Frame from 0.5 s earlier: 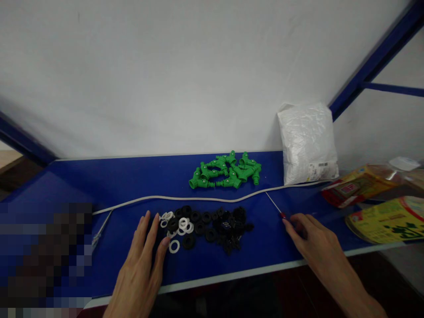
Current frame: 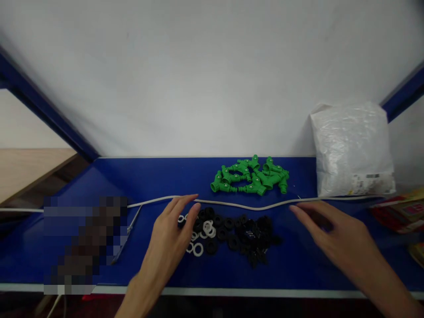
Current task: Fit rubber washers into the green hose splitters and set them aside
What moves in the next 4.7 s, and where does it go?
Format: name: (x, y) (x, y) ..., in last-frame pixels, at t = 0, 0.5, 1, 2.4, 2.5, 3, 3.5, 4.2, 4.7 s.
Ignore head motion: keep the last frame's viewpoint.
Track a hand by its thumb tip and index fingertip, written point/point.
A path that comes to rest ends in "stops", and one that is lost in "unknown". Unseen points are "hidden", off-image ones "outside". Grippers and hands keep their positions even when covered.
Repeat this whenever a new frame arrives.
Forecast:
green hose splitter: (221, 184) (221, 176) (229, 174) (214, 176) (216, 176) (216, 175) (223, 178) (221, 177) (222, 174)
black valve knob: hidden hidden hidden hidden hidden (236, 212) (236, 173) (231, 176) (229, 177)
left hand: (197, 205)/(198, 197) (218, 180)/(215, 173) (226, 189)/(227, 170) (217, 171)/(218, 171) (218, 172)/(219, 172) (217, 169)/(220, 170) (219, 172)/(226, 170) (219, 170)/(224, 167) (221, 173)/(227, 173)
right hand: (296, 209)/(295, 209) (226, 183)/(228, 183) (229, 181)/(229, 180) (238, 225)/(233, 221) (238, 224)/(233, 223) (233, 219)/(231, 215) (237, 169)/(232, 170) (232, 172)/(229, 175) (232, 176)/(228, 178)

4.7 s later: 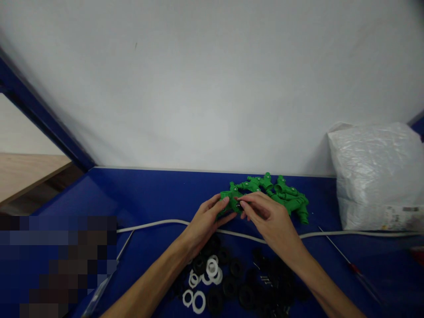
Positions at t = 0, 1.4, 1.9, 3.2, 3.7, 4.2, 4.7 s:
green hose splitter: (231, 199) (228, 197) (222, 201) (222, 202) (229, 207) (232, 211) (229, 213)
black valve knob: (238, 203) (238, 201) hidden (229, 204) (236, 211) stops
small silver screw: hidden hidden hidden hidden hidden (248, 226) (235, 214)
left hand: (229, 198)/(236, 197) (230, 199)/(235, 193) (239, 208)/(234, 196) (234, 207)/(235, 199) (233, 204)/(239, 205) (233, 205)/(239, 206) (232, 205)/(240, 209)
right hand: (243, 203)/(238, 204) (242, 205)/(234, 198) (240, 211)/(228, 205) (266, 272)/(263, 282) (268, 271)/(258, 276) (254, 233)/(250, 228) (239, 216)/(239, 217)

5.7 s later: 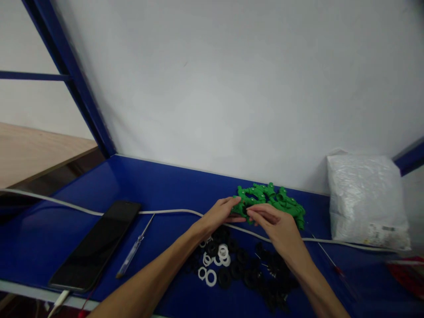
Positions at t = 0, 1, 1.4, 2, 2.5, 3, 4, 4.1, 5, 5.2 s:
screwdriver with red and clear handle: (335, 268) hidden hidden (311, 247) (269, 215) (266, 214) (260, 224) (262, 220) (263, 215) (264, 215)
left hand: (243, 197)/(248, 206) (239, 192)/(247, 201) (236, 190)/(245, 201) (235, 191)/(241, 201) (236, 191)/(243, 202) (235, 192)/(243, 202) (235, 191)/(242, 201) (236, 192)/(243, 203) (237, 196)/(243, 203) (240, 196)/(245, 206)
right hand: (247, 211)/(248, 213) (285, 229)/(284, 227) unknown

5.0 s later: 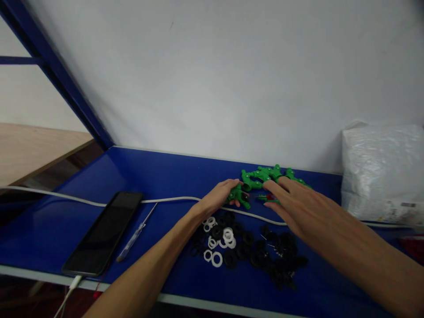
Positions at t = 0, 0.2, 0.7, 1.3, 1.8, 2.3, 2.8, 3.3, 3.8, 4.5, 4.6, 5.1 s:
screwdriver with red and clear handle: (268, 198) (270, 197) (269, 204) (265, 198) (263, 196) (264, 195) (264, 194) (263, 194) (262, 192) (258, 183) stops
left hand: (241, 179)/(246, 186) (243, 179)/(249, 190) (241, 179)/(247, 188) (240, 176)/(245, 195) (238, 175)/(243, 193) (239, 176)/(244, 192) (239, 176)/(242, 193) (238, 177)/(241, 193) (238, 177)/(241, 193) (237, 177)/(239, 190) (238, 177)/(239, 190) (239, 177)/(240, 187)
right hand: (270, 195)/(262, 193) (272, 194)/(270, 198) (282, 205)/(269, 209) (292, 204)/(265, 195) (294, 207)/(261, 193) unknown

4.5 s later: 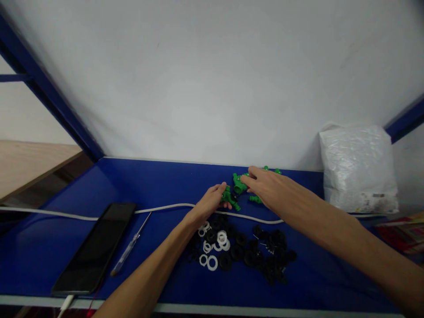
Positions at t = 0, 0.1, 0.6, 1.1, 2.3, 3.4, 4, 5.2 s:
screwdriver with red and clear handle: (246, 186) (247, 187) (247, 188) (246, 189) (246, 189) (246, 191) (313, 233) hidden
right hand: (255, 187)/(244, 186) (253, 187)/(244, 186) (252, 189)/(244, 184) (263, 190)/(240, 182) (252, 188)/(252, 189) (252, 189)/(244, 185) (311, 233)/(314, 233) (291, 242)/(287, 237)

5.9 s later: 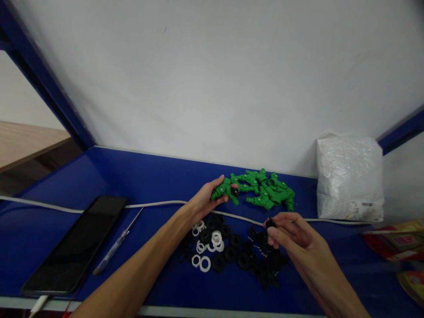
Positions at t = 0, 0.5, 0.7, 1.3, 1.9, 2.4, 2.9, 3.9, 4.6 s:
green hose splitter: (225, 189) (223, 190) (223, 190) (221, 192) (220, 195) (221, 193) (223, 193) stops
black valve knob: (270, 224) (261, 227) (256, 227) (227, 194) hidden hidden hidden (223, 194) (223, 195)
small silver screw: hidden hidden hidden hidden hidden hidden hidden (251, 238) (243, 213)
right hand: (271, 229)/(274, 224) (268, 227)/(258, 216) (261, 228)/(255, 218) (229, 199)/(224, 191) (229, 198)/(217, 193) (226, 200)/(216, 199) (226, 202)/(217, 200) (256, 237)/(253, 238) (250, 217)/(246, 219)

